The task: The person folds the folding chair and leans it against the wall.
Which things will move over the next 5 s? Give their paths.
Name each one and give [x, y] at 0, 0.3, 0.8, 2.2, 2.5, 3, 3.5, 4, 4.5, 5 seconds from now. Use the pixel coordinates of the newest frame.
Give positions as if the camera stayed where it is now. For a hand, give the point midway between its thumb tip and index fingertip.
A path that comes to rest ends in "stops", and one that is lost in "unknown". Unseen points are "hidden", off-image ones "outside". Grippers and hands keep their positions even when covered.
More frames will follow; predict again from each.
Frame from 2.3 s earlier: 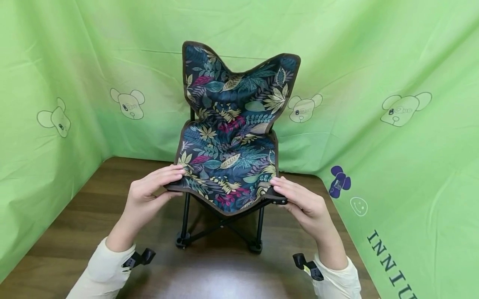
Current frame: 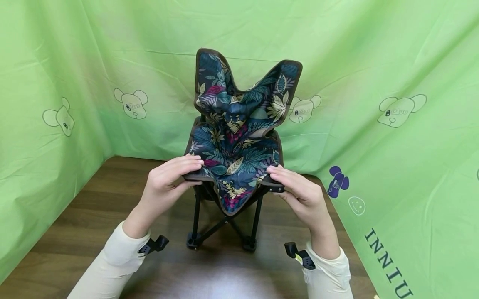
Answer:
leaf-patterned folding chair: [237, 144] [237, 142] [237, 140] [239, 138] [239, 136] [242, 133] [240, 131] [239, 129] [238, 126] [236, 125]
left hand: [215, 173] [216, 171] [218, 167] [225, 163] [226, 162] [231, 157] [232, 154] [234, 151] [237, 150] [236, 148]
right hand: [285, 185] [284, 182] [282, 178] [281, 172] [280, 169] [278, 165] [274, 161] [270, 157] [267, 154] [263, 154]

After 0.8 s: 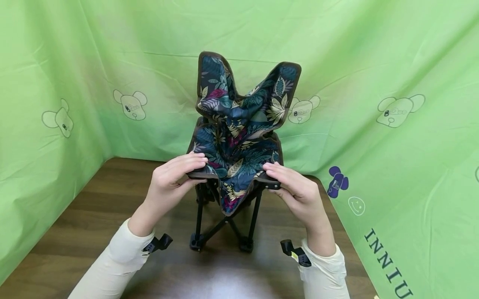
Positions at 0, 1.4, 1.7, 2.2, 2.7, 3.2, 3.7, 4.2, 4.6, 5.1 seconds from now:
leaf-patterned folding chair: [237, 145] [238, 142] [238, 140] [241, 137] [239, 135] [238, 133] [237, 130] [235, 129] [234, 127] [233, 125]
left hand: [218, 171] [225, 167] [226, 166] [231, 161] [231, 158] [233, 156] [236, 154] [236, 153] [235, 150] [234, 149]
right hand: [282, 182] [281, 176] [279, 173] [278, 168] [273, 165] [270, 161] [266, 158] [262, 158] [259, 157] [255, 156]

